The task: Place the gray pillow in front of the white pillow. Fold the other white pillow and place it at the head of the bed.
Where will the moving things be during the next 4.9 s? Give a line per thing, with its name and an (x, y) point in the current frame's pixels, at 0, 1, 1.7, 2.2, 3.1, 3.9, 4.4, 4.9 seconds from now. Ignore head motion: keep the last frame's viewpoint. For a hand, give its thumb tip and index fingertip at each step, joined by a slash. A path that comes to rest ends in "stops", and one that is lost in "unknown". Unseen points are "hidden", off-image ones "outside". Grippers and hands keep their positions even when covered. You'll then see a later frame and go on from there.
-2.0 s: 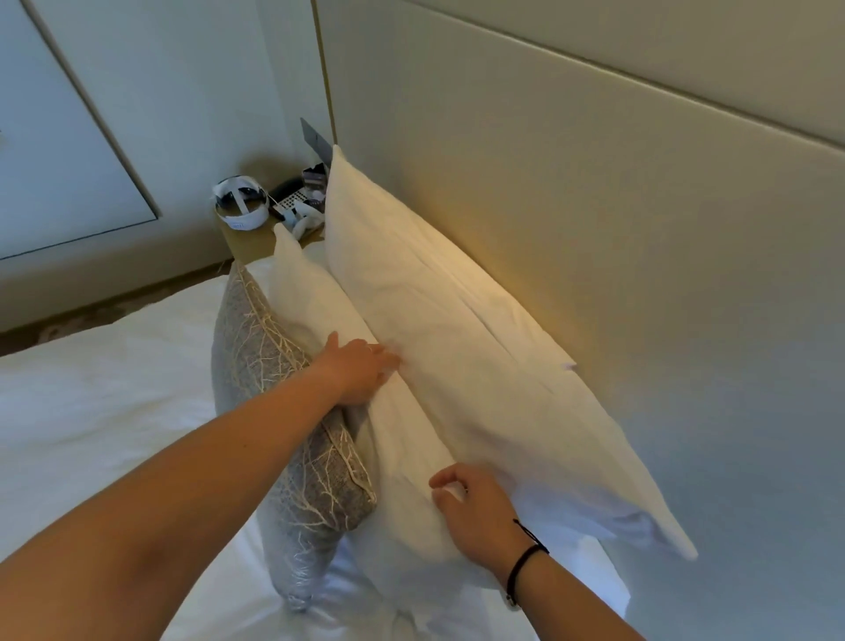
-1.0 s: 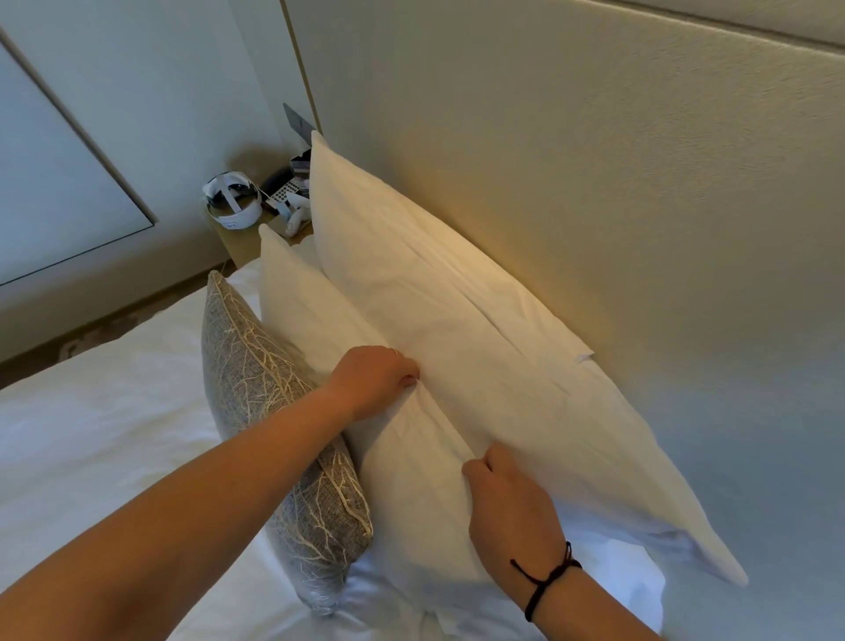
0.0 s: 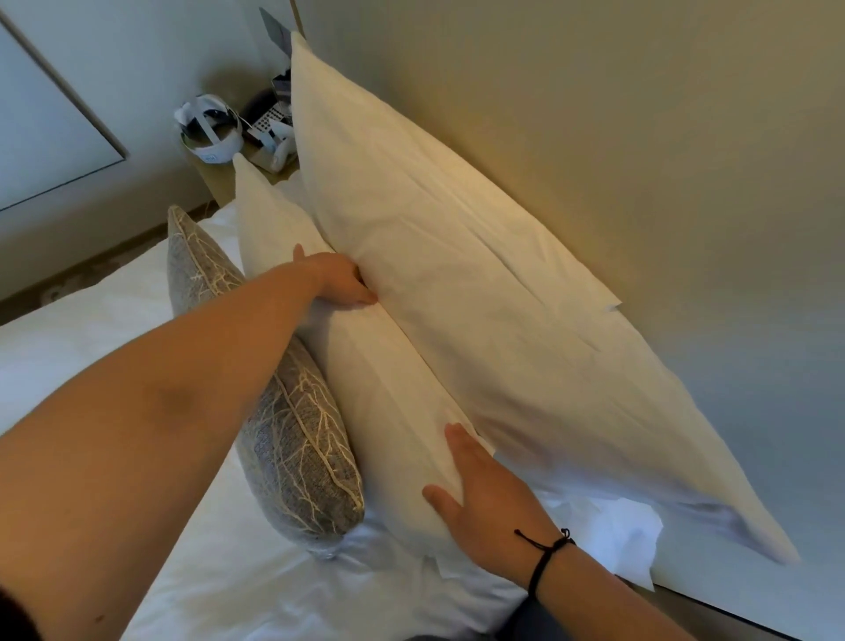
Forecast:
small white pillow: (370, 370) (395, 406) (401, 417) (364, 372) (364, 372) hidden hidden hidden
left hand: (381, 300)/(362, 293) (394, 386)/(419, 392) (440, 405)/(434, 412) (251, 397)/(226, 366) (576, 581)/(544, 491) unknown
right hand: (426, 483)/(450, 417) (537, 539)/(595, 574) (565, 534)/(609, 578) (293, 549)/(338, 456) outside unknown

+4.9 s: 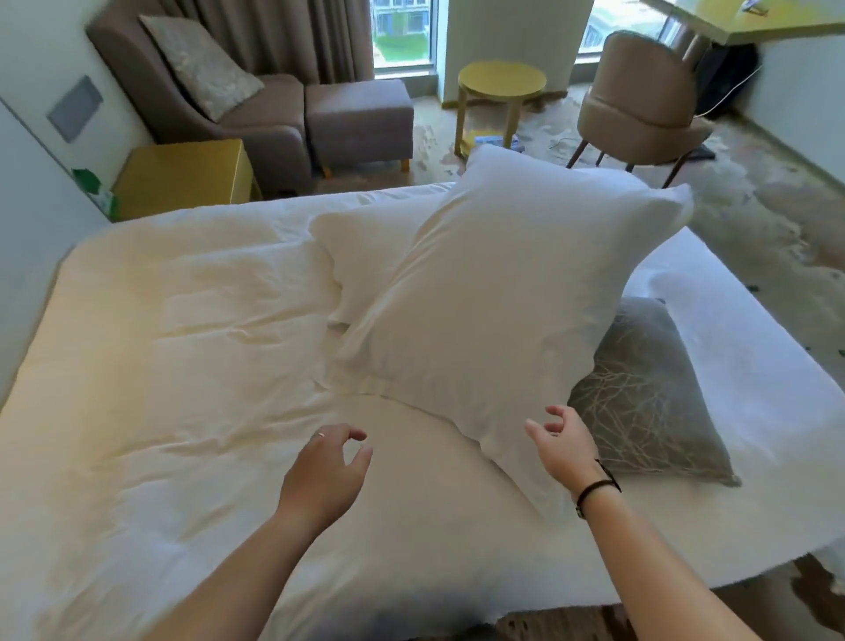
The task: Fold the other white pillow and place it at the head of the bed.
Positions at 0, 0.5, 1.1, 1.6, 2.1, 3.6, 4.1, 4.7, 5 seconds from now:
large white pillow: (502, 297) (508, 286) (511, 274) (500, 285) (506, 311) (472, 318) (391, 369) (374, 403) (353, 415)
left hand: (367, 445)/(366, 437) (448, 397)/(440, 378) (488, 366)/(472, 341) (381, 360)/(385, 356) (436, 427)/(410, 375) (340, 302)/(336, 309) (319, 306)/(270, 318) (309, 460)/(294, 499) (323, 477)/(338, 502)
right hand: (525, 421)/(543, 410) (533, 366)/(547, 382) (514, 350)/(526, 372) (439, 327)/(429, 307) (524, 390)/(495, 323) (443, 305)/(462, 308) (331, 291)/(341, 289) (237, 466)/(218, 476) (288, 474)/(272, 504)

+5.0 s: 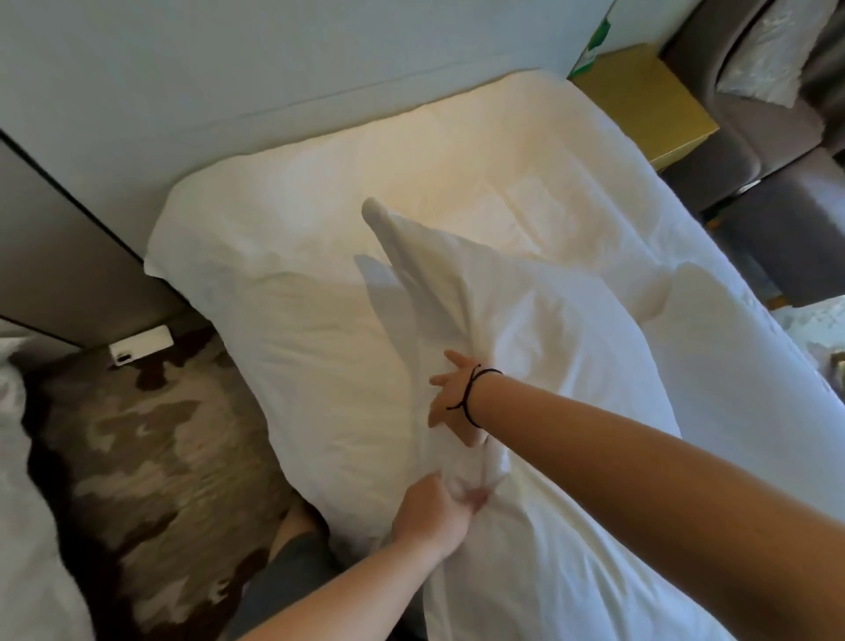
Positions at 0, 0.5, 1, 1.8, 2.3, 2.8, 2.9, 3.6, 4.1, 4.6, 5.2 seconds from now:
large white pillow: (541, 449) (543, 440) (452, 330) (405, 328) (396, 330) (404, 300) (394, 298) (389, 295) (438, 228) (446, 134) (444, 117)
left hand: (498, 482)/(472, 500) (470, 443)/(457, 466) (589, 198)/(546, 192) (446, 202)/(407, 195) (411, 213)/(357, 194) (326, 154)/(328, 118) (322, 175)/(323, 143) (325, 126)/(308, 146) outside outside outside
right hand: (475, 429)/(433, 415) (483, 385)/(490, 380) (662, 193)/(684, 209) (471, 258)/(523, 255) (532, 240)/(557, 258) (547, 225)/(548, 214) (519, 225)/(520, 231) (490, 184)/(490, 206) outside/(548, 20) outside outside

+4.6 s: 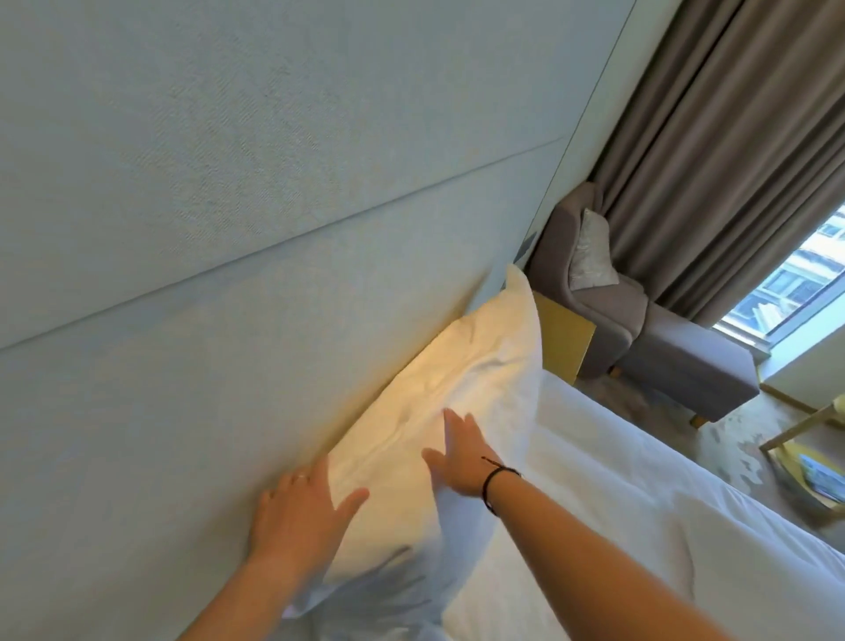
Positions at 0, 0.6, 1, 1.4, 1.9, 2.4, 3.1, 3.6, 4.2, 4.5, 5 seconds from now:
large white pillow: (422, 456) (382, 466) (405, 475) (418, 477) (431, 511) outside stops
small white pillow: (766, 582) (766, 582) (766, 582) (766, 582) (766, 582) (766, 582) outside outside outside outside outside
left hand: (361, 485)/(328, 466) (239, 539)/(254, 517) (332, 531)/(305, 494) (344, 487)/(311, 513) (436, 562)/(431, 509) outside outside outside outside outside outside
right hand: (427, 444)/(450, 406) (391, 477)/(429, 444) (391, 506)/(434, 466) (398, 518)/(444, 480) (448, 598)/(484, 544) outside outside outside outside outside outside

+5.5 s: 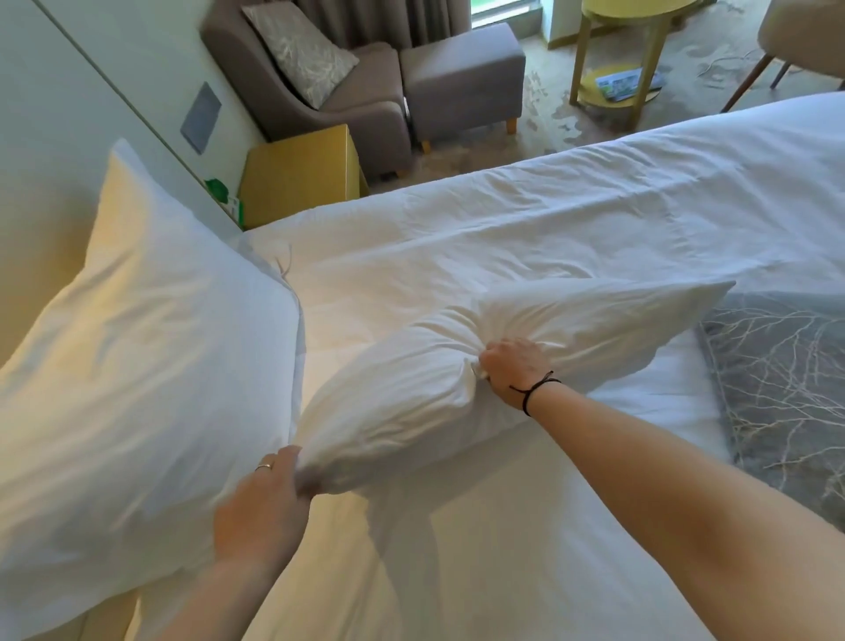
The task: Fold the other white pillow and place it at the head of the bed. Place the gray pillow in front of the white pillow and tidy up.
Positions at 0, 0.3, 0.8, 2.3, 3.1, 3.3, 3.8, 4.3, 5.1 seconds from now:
small white pillow: (482, 370) (459, 372) (340, 385) (305, 415) (277, 367) (277, 364) (266, 398) (264, 386) (264, 386)
gray branch-patterned pillow: (786, 397) (786, 397) (786, 397) (786, 397) (786, 397) (786, 397) (786, 397) (786, 397) outside
left hand: (304, 477)/(300, 464) (226, 381)/(231, 389) (227, 306)/(203, 294) (245, 525)/(225, 549) (240, 470)/(227, 491) (248, 459)/(248, 473) (140, 507)/(131, 541) (319, 453)/(301, 421) (586, 490)/(581, 445)
right hand: (490, 359)/(492, 367) (476, 345)/(492, 361) (316, 305)/(323, 306) (286, 345)/(295, 344) (226, 380)/(272, 348) (210, 383)/(253, 349) (198, 466)/(219, 412) (335, 454)/(362, 409) (727, 516)/(798, 461)

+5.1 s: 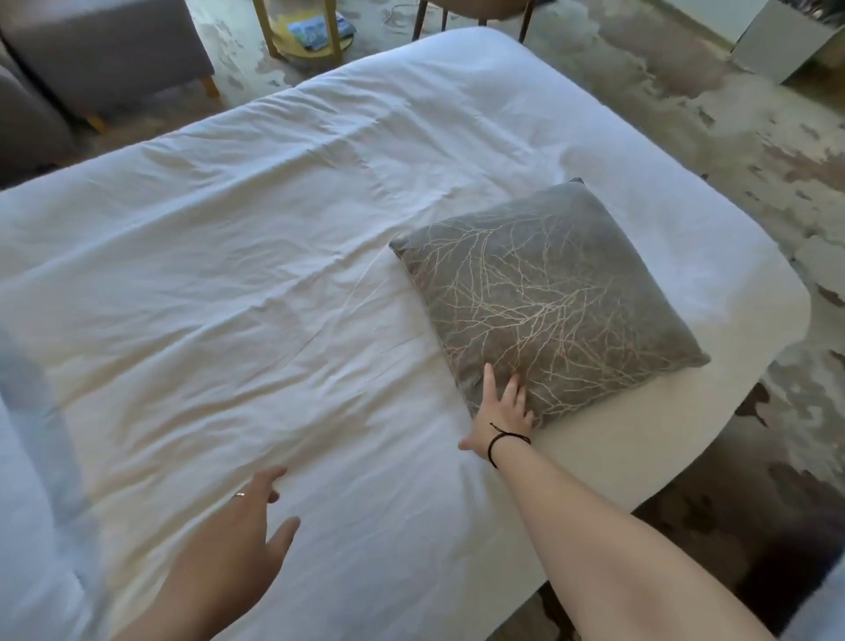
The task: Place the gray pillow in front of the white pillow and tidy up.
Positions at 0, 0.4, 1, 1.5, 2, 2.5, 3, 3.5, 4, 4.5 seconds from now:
large white pillow: (26, 555) (26, 555) (26, 555) (26, 555) (26, 555) (26, 555) hidden outside outside outside
gray branch-patterned pillow: (541, 304) (544, 305) (321, 418) outside outside outside outside stops
left hand: (298, 516)/(283, 465) (273, 530)/(263, 485) (124, 522)/(130, 452) unknown
right hand: (461, 441)/(494, 367) (510, 409)/(500, 372) (162, 436)/(156, 415) unknown

